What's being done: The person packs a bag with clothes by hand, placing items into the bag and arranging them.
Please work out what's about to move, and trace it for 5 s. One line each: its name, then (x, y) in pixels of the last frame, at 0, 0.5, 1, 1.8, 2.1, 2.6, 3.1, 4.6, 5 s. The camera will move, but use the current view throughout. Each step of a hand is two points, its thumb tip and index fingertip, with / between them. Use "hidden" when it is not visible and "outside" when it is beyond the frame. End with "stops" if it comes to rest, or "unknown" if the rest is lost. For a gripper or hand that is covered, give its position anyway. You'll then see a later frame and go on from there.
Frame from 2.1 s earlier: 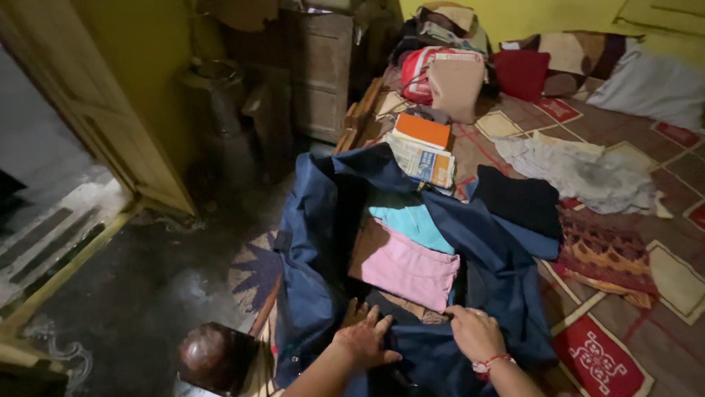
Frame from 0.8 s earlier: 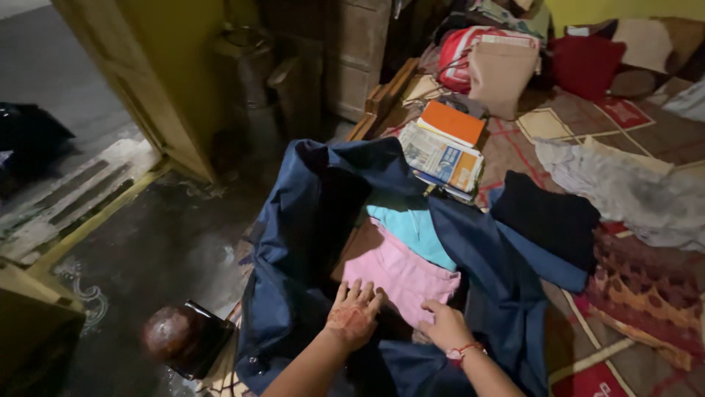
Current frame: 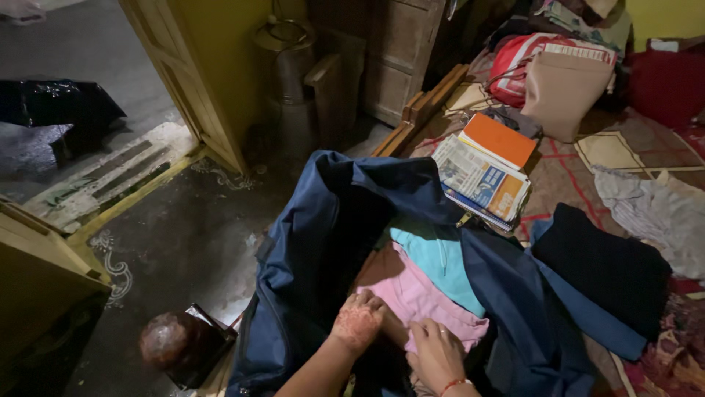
pink shirt with white lettering: (414, 300) (427, 295) (437, 304) (421, 319) (423, 314) (427, 311) (433, 308) (415, 320) (440, 337)
left hand: (378, 317)/(383, 307) (420, 306)/(409, 270) (392, 259)/(411, 269) (443, 320)/(443, 280) (447, 313)/(436, 283) (432, 293)/(438, 279) (379, 278)/(350, 245) (380, 268)/(384, 246) (378, 311)/(382, 291)
right hand: (411, 354)/(410, 323) (438, 306)/(444, 292) (474, 289)/(462, 274) (453, 293)/(447, 288) (458, 299)/(448, 303) (470, 301)/(458, 299) (524, 283)/(507, 278) (515, 346)/(516, 324) (523, 342)/(517, 318)

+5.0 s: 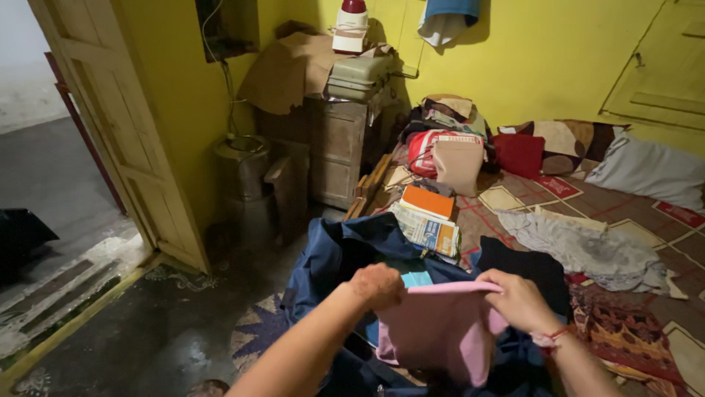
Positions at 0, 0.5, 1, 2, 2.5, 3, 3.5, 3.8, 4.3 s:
pink shirt with white lettering: (438, 328) (431, 290) (423, 319) (414, 305) (403, 284) (417, 284) (422, 287) (405, 300) (445, 314)
left hand: (399, 302)/(397, 292) (411, 246)/(407, 248) (404, 266)/(400, 264) (436, 270)/(474, 234) (435, 243)/(460, 207) (447, 269)/(478, 242) (435, 249)/(464, 208) (432, 269)/(478, 231) (444, 255)/(463, 222)
right hand: (487, 294)/(480, 283) (499, 267)/(493, 251) (479, 283)/(473, 272) (501, 235)/(525, 213) (455, 263)/(458, 250) (445, 266)/(457, 245) (443, 267)/(467, 239) (472, 260)/(507, 220) (479, 257)/(479, 243)

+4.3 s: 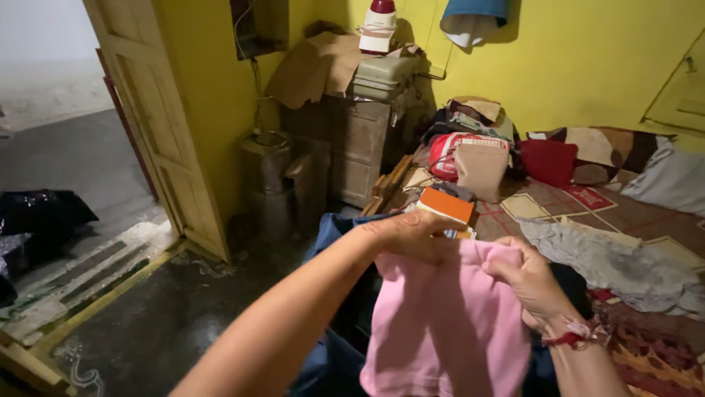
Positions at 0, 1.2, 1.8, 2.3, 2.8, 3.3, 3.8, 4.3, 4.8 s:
pink shirt with white lettering: (446, 320) (443, 309) (456, 293) (463, 295) (444, 326) (452, 325) (443, 270) (446, 371) outside
left hand: (448, 259)/(470, 227) (446, 234)/(436, 199) (427, 325)/(416, 293) (447, 351)/(413, 309) (463, 277)/(459, 218) (438, 276)/(433, 257) (407, 200)/(403, 199) (394, 393)/(403, 387) outside
right hand: (486, 264)/(488, 250) (488, 246)/(480, 239) (500, 231)/(490, 225) (492, 236)/(479, 232) (472, 264)/(458, 262) (483, 301)/(472, 272) (518, 233)/(524, 223) outside outside

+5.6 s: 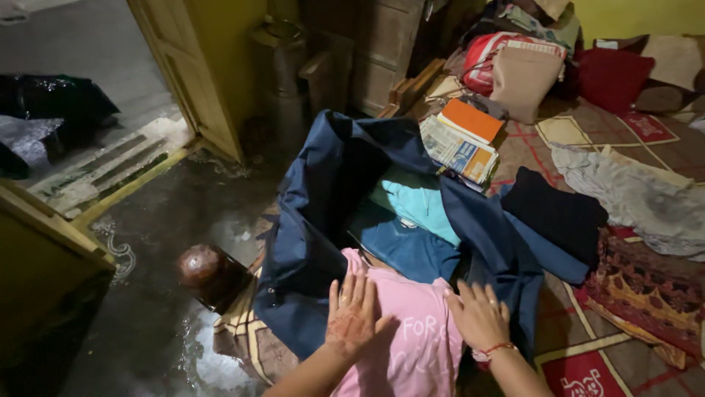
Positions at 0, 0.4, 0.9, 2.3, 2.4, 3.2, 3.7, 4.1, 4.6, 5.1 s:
pink shirt with white lettering: (403, 331) (406, 326) (404, 304) (407, 288) (405, 292) (400, 335) (401, 334) (403, 327) (408, 317) (424, 298)
left hand: (395, 322)/(374, 279) (396, 302)/(367, 266) (373, 269)/(367, 257) (352, 219)/(353, 224) (355, 217)/(348, 214) (379, 345)/(375, 307) (356, 351)/(342, 324) (356, 349)/(344, 338) (377, 306)/(363, 300) (399, 241)/(386, 238)
right hand: (447, 296)/(460, 282) (440, 297)/(431, 284) (425, 284)/(429, 273) (482, 235)/(462, 240) (481, 234)/(469, 239) (425, 316)/(433, 289) (434, 348)/(460, 335) (433, 348)/(460, 350) (425, 353)/(444, 352) (459, 340)/(443, 334)

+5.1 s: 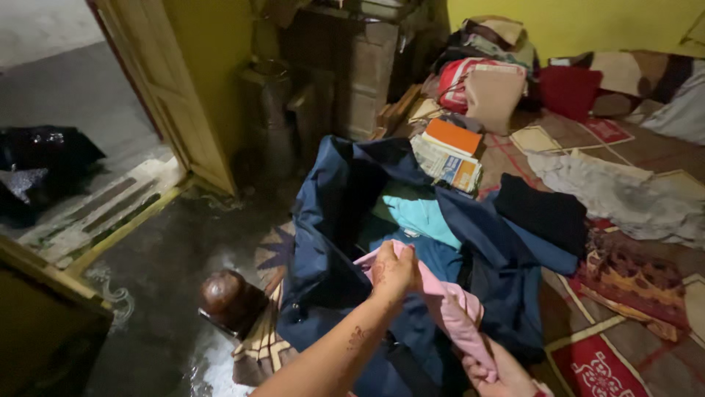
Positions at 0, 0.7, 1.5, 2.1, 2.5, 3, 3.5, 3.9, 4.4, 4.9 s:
pink shirt with white lettering: (438, 298) (447, 218) (555, 221) outside outside outside outside (648, 391) outside outside
left hand: (410, 245)/(397, 245) (412, 154)/(405, 144) (499, 182)/(517, 146) (691, 279)/outside (686, 343)/(689, 329) (689, 375)/(687, 359) (652, 331)/(647, 331) (619, 324)/(625, 318) outside outside/(611, 386)
right hand: (476, 335)/(460, 332) (518, 208)/(519, 199) (658, 209)/(674, 187) outside outside outside outside outside outside outside

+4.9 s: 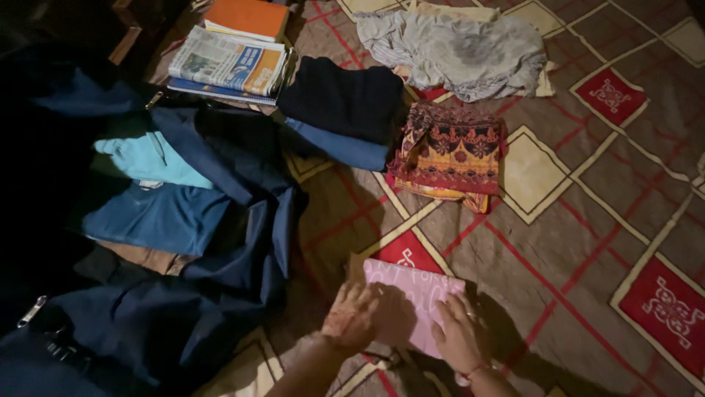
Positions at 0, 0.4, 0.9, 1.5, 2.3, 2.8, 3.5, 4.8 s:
pink shirt with white lettering: (408, 307) (401, 301) (404, 292) (427, 271) (449, 147) (445, 150) (445, 150) (451, 144)
left hand: (376, 322)/(379, 297) (384, 300)/(381, 274) (368, 296)/(377, 253) (397, 250)/(393, 239) (420, 161)/(429, 143) (428, 177)/(425, 155) (432, 215)/(438, 188) (418, 170)/(420, 158)
right hand: (434, 324)/(437, 301) (411, 317)/(414, 280) (433, 298)/(433, 262) (477, 273)/(467, 254) (484, 178)/(476, 162) (467, 199)/(470, 173) (473, 221)/(473, 194) (462, 171)/(455, 150)

